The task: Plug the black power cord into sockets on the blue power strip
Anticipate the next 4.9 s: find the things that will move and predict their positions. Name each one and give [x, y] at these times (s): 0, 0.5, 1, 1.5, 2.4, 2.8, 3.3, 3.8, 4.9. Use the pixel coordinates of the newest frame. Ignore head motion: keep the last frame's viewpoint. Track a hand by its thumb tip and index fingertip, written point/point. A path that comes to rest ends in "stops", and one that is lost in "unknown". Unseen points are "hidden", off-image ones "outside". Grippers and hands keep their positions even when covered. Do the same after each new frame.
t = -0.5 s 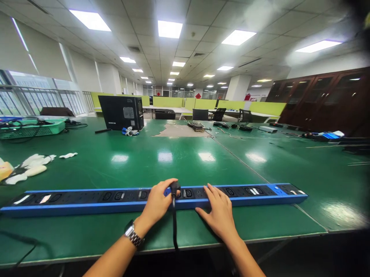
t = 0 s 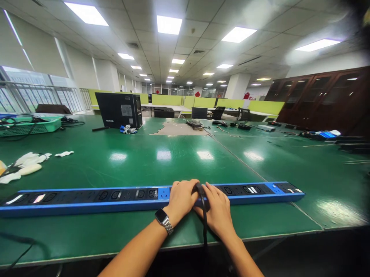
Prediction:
black power cord with plug: [204, 211] [205, 212] [162, 213] [123, 218] [154, 213] [159, 214] [166, 214] [203, 216] [206, 210]
left hand: [199, 191]/[202, 184] [197, 189]/[200, 180] [163, 195]/[167, 187] [133, 184]/[134, 176] [157, 191]/[161, 182] [163, 193]/[167, 184] [162, 196]/[168, 186] [194, 206]/[196, 188] [188, 199]/[188, 188]
right hand: [199, 203]/[202, 186] [199, 203]/[202, 187] [197, 204]/[201, 186] [197, 203]/[201, 186] [197, 204]/[202, 187] [197, 205]/[202, 187] [197, 204]/[202, 187] [197, 213]/[198, 193] [202, 195]/[198, 186]

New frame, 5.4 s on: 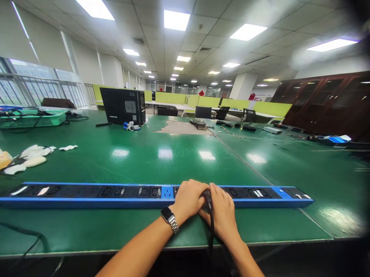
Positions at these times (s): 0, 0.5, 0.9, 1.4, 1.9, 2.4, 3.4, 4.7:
black power cord with plug: [212, 214] [170, 205] [157, 215] [169, 212] [166, 204] [124, 219] [169, 210] [169, 214]
left hand: [204, 198]/[211, 190] [180, 164]/[179, 155] [168, 192]/[170, 184] [159, 205]/[157, 173] [126, 204]/[123, 178] [122, 202]/[123, 179] [173, 192]/[172, 184] [171, 196]/[173, 187]
right hand: [202, 203]/[210, 185] [198, 204]/[208, 185] [198, 204]/[208, 186] [184, 206]/[191, 187] [150, 182]/[152, 176] [132, 194]/[132, 191] [190, 207]/[197, 189] [191, 205]/[197, 188]

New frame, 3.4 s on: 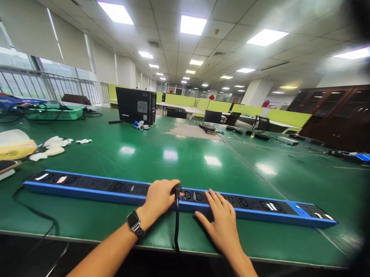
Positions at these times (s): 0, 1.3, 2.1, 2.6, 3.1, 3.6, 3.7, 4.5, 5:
black power cord with plug: [177, 212] [177, 216] [215, 211] [222, 219] [221, 219] [205, 207] [183, 206] [177, 215] [179, 214]
left hand: [182, 194]/[181, 186] [179, 198]/[181, 190] [172, 207]/[177, 177] [174, 209]/[177, 181] [214, 206]/[218, 192] [203, 172]/[203, 164] [190, 173]/[190, 167] [175, 195]/[182, 188] [171, 205]/[180, 179]
right hand: [198, 212]/[206, 194] [199, 210]/[206, 194] [205, 188]/[205, 182] [208, 199]/[209, 190] [209, 211]/[222, 192] [205, 211]/[219, 191] [204, 211]/[219, 191] [181, 206]/[187, 185] [180, 199]/[179, 187]

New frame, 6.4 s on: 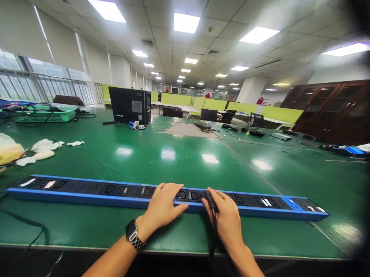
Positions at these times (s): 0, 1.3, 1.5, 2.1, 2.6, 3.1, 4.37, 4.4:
black power cord with plug: [214, 217] [161, 214] [172, 216] [173, 215] [224, 214] [224, 216] [215, 220] [215, 220]
left hand: [185, 205]/[185, 186] [170, 193]/[171, 184] [174, 197]/[178, 189] [162, 204]/[166, 181] [165, 208]/[167, 182] [166, 207]/[166, 181] [206, 198]/[215, 195] [206, 198]/[215, 196]
right hand: [204, 200]/[207, 190] [196, 209]/[211, 190] [189, 211]/[204, 190] [168, 196]/[170, 188] [209, 195]/[211, 188] [208, 198]/[208, 189] [206, 210]/[216, 193] [206, 211]/[216, 193]

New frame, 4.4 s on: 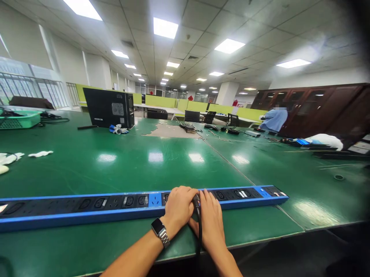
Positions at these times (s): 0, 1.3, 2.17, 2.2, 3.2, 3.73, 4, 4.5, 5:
black power cord with plug: [200, 219] [155, 221] [155, 222] [156, 222] [90, 228] [102, 231] [101, 228] [155, 220] [157, 219]
left hand: [191, 199]/[199, 195] [158, 202]/[158, 191] [158, 202]/[160, 193] [158, 203]/[160, 193] [112, 193]/[112, 184] [115, 210]/[116, 190] [114, 202]/[118, 189] [150, 201]/[157, 191] [152, 208]/[157, 188]
right hand: [192, 211]/[200, 192] [186, 211]/[199, 192] [186, 211]/[199, 193] [186, 211]/[199, 193] [187, 211]/[199, 193] [187, 211]/[199, 193] [187, 211]/[199, 193] [187, 211]/[199, 193] [175, 212]/[183, 193]

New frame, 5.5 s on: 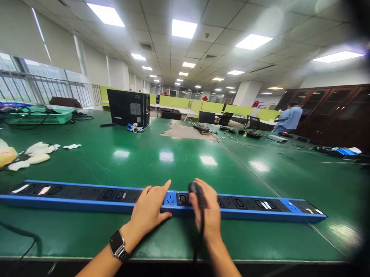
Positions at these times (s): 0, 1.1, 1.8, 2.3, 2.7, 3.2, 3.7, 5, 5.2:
black power cord with plug: [202, 212] [215, 222] [217, 224] [217, 223] [163, 218] [171, 222] [170, 221] [216, 223] [217, 225]
left hand: [167, 211]/[172, 182] [171, 212]/[172, 183] [207, 206]/[209, 190] [206, 199]/[212, 185] [168, 189]/[166, 173] [165, 203]/[171, 188] [156, 212]/[160, 190] [159, 213]/[160, 190] [165, 208]/[163, 190]
right hand: [194, 196]/[193, 186] [206, 205]/[206, 199] [207, 212]/[214, 196] [207, 211]/[213, 196] [200, 213]/[213, 195] [201, 213]/[213, 196] [169, 206]/[176, 196] [203, 200]/[209, 200] [202, 204]/[210, 201]

